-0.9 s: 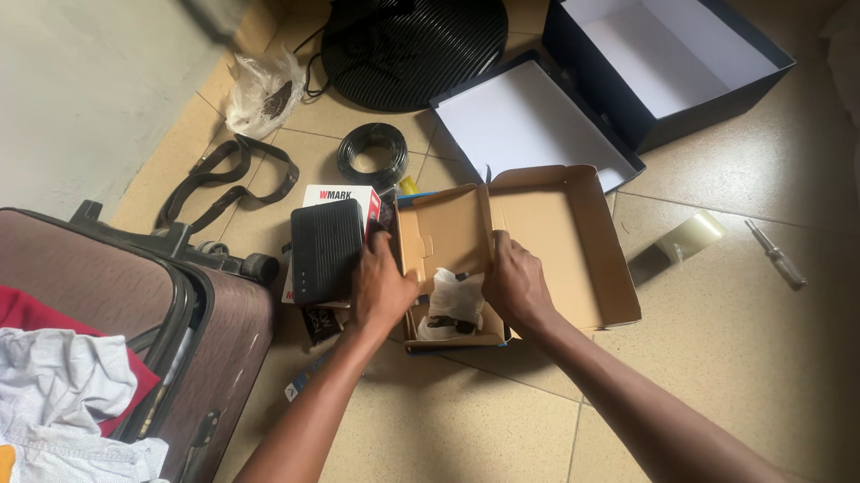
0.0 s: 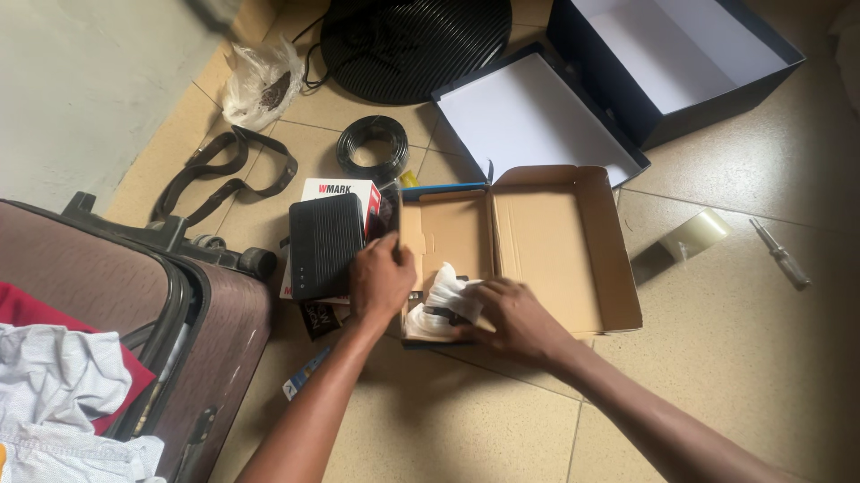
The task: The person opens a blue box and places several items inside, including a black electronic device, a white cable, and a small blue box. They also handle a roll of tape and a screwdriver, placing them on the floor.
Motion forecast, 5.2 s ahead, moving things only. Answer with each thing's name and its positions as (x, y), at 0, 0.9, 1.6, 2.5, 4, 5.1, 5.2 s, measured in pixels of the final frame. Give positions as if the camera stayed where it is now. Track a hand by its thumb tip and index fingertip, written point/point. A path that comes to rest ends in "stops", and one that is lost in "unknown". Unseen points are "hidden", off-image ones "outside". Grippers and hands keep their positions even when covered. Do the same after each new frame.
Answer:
black ribbed electronic device: (325, 247) (325, 247) (325, 247) (326, 237) (460, 225) (463, 232) (463, 232)
white wrapped cable bundle: (443, 306) (437, 302) hidden (443, 298) (461, 301) stops
left hand: (404, 246)/(395, 232) (383, 227)/(384, 221) (423, 247)/(408, 219) (366, 247)/(271, 220) (442, 299)/(458, 271) (422, 264)/(413, 242) (428, 273)/(424, 244)
right hand: (460, 334)/(461, 298) (462, 328)/(440, 254) (458, 327)/(443, 273) (467, 295)/(463, 273) (489, 207)/(500, 199) (513, 258)/(519, 238) (497, 282)/(496, 267)

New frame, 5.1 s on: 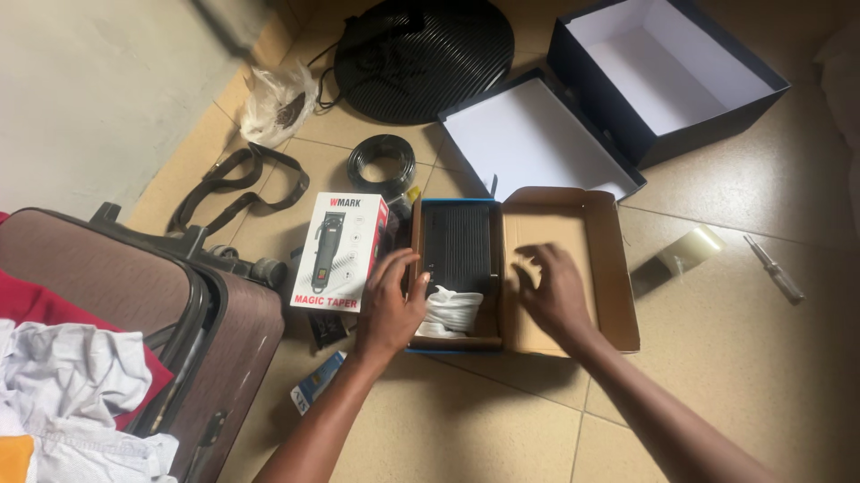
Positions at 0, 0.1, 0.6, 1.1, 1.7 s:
left hand: (425, 277)/(416, 256) (430, 287)/(426, 259) (452, 298)/(453, 268) (455, 330)/(452, 278) (447, 326)/(444, 269)
right hand: (513, 273)/(518, 254) (496, 296)/(496, 281) (583, 269)/(604, 252) (604, 274)/(612, 275) (512, 249)/(551, 233)

